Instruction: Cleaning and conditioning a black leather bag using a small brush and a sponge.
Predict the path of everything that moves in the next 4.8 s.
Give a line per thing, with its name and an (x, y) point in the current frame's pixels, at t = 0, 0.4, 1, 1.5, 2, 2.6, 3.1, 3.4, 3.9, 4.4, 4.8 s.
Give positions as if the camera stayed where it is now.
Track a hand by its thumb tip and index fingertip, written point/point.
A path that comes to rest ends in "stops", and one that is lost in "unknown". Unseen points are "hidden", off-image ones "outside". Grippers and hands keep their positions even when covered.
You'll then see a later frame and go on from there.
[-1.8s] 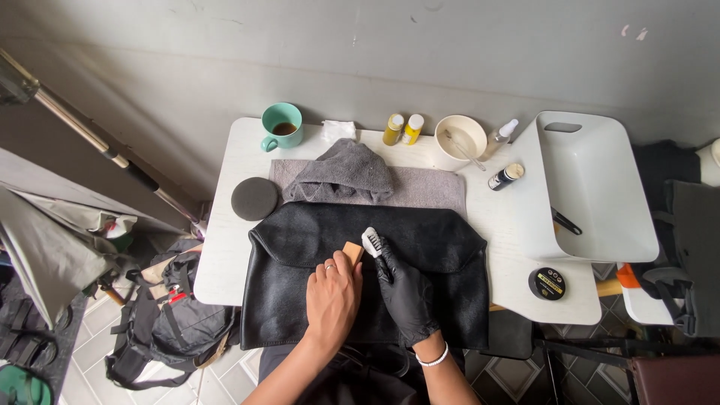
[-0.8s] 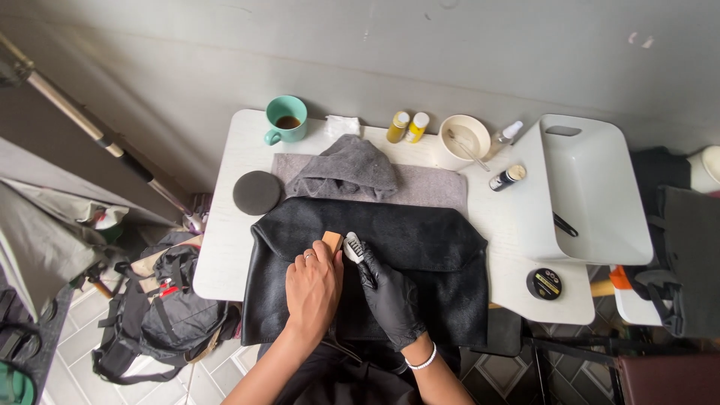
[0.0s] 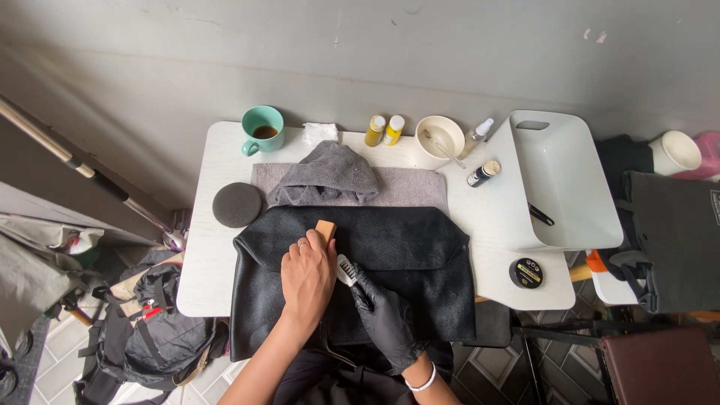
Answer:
wooden brush: (324, 231) (314, 249) (330, 232) (329, 233) (326, 247) (334, 237) (331, 247) (322, 254) (338, 238) (361, 252) (331, 237)
small white-headed brush with black handle: (348, 272) (337, 264) (361, 285) (363, 284) (357, 263) (364, 275) (365, 279) (345, 258) (390, 279) (393, 250) (397, 272)
left hand: (333, 241)/(310, 237) (325, 259)/(300, 255) (339, 241)/(318, 238) (338, 244)/(315, 237) (334, 259)/(310, 253) (342, 247)/(323, 249) (340, 258)/(318, 255) (331, 265)/(310, 264) (346, 250)/(324, 244) (368, 264)/(346, 256) (340, 249)/(316, 242)
right hand: (354, 293)/(351, 265) (344, 284)/(337, 255) (368, 305)/(366, 278) (371, 306)/(370, 279) (363, 281)/(364, 256) (370, 296)/(371, 268) (369, 299)/(371, 272) (352, 278)/(351, 252) (396, 304)/(398, 275) (397, 269)/(397, 245) (403, 293)/(406, 268)

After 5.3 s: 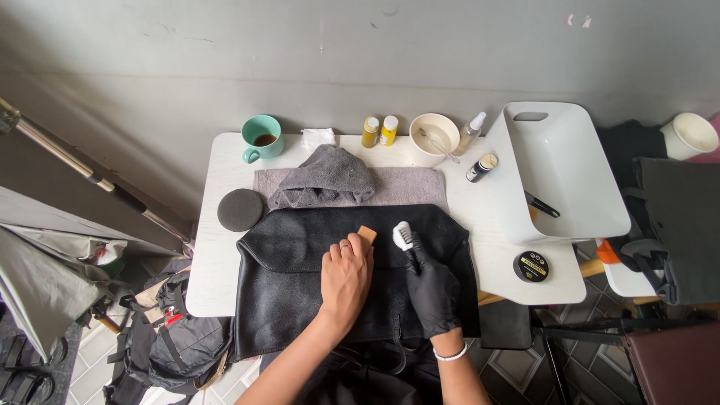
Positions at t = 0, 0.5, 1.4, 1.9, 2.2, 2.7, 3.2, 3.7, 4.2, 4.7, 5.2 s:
wooden brush: (366, 235) (288, 233) (271, 227) stops
small white-headed brush with black handle: (405, 239) (451, 248) (457, 235) (378, 242) (401, 233) (389, 245) (373, 249) (376, 244) (357, 245) (346, 246) (340, 244)
left hand: (373, 250)/(352, 240) (297, 241)/(282, 251) (281, 235)/(267, 246) stops
right hand: (410, 259)/(411, 237) (451, 267)/(459, 248) (457, 250)/(465, 232) (380, 260)/(382, 243) (408, 251)/(411, 232) (393, 259)/(393, 241) (381, 267)/(383, 247) (383, 259)/(384, 238) (361, 257)/(361, 240) (355, 264)/(351, 242) (351, 260)/(343, 240)

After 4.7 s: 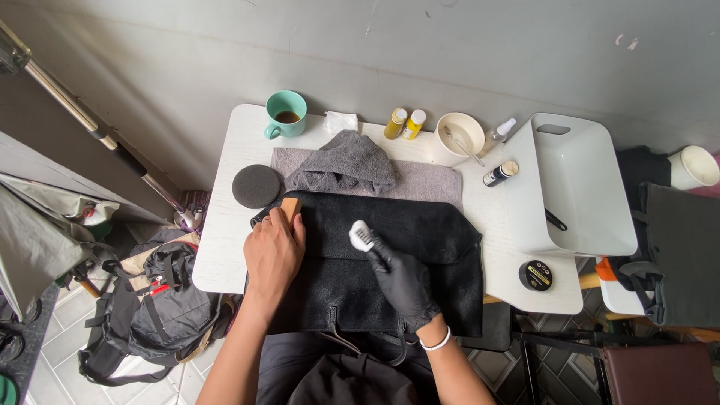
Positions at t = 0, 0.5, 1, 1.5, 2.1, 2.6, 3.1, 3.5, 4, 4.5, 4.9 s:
small white-headed brush with black handle: (363, 237) (357, 234) (353, 221) (349, 215) (331, 220) (340, 216) (367, 234) (390, 249) (385, 254) (365, 258) (356, 249)
right hand: (371, 256)/(368, 233) (366, 252)/(360, 230) (360, 240)/(354, 217) (358, 236)/(352, 213) (340, 241)/(334, 222) (347, 236)/(345, 219) (371, 255)/(370, 238) (397, 266)/(395, 244) (386, 266)/(386, 250) (372, 275)/(368, 255) (364, 268)/(360, 245)

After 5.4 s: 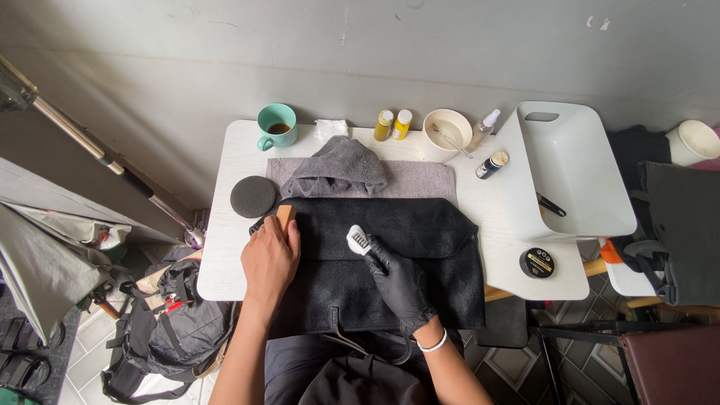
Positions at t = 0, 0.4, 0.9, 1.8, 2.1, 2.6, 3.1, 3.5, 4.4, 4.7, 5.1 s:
wooden brush: (285, 214) (284, 215) (284, 215) (284, 216) (283, 215) (284, 216) (284, 214) (285, 214) (290, 215) (351, 212) (433, 218)
small white-headed brush with black handle: (360, 242) (384, 238) (362, 253) (375, 248) (404, 238) (420, 238) (430, 230) (434, 242) (422, 229) (422, 230) (452, 225)
left hand: (292, 224)/(275, 225) (292, 225)/(275, 228) (292, 224)/(275, 226) (291, 226)/(276, 234) (292, 225)/(276, 234) (292, 225)/(275, 227) (293, 224)/(275, 226) (294, 223)/(276, 227) (302, 225)/(283, 231) (360, 224)/(340, 222) (439, 239)/(420, 224)
right hand: (367, 257)/(365, 233) (393, 256)/(393, 235) (367, 269)/(364, 254) (379, 271)/(383, 244) (407, 257)/(414, 235) (425, 255)/(427, 235) (435, 247)/(438, 228) (438, 261)/(443, 246) (424, 250)/(429, 230) (423, 246)/(429, 229) (450, 244)/(459, 233)

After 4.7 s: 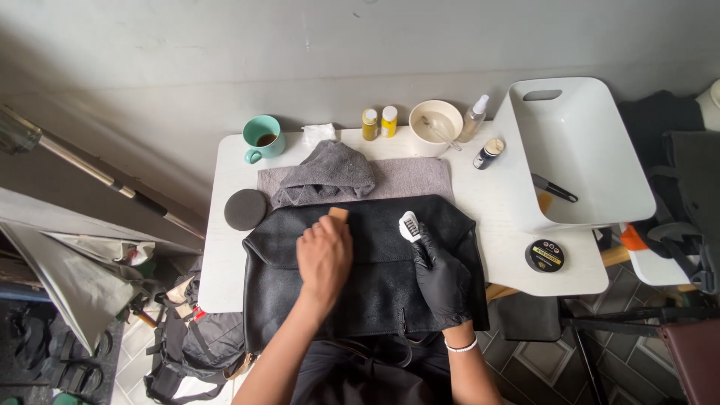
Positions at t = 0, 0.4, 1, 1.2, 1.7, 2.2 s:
wooden brush: (338, 216) (422, 216) (307, 231) (272, 222) (349, 205) (409, 205)
small white-headed brush with black handle: (411, 230) (440, 222) (421, 224) (418, 224) (420, 224) (425, 222)
left hand: (347, 228)/(328, 228) (430, 237)/(410, 222) (317, 241)/(296, 240) (283, 231)/(263, 237) (353, 215)/(333, 208) (405, 219)/(395, 210)
right hand: (412, 246)/(418, 228) (439, 243)/(449, 230) (423, 244)/(431, 226) (422, 244)/(429, 227) (423, 245)/(432, 227) (431, 244)/(436, 225)

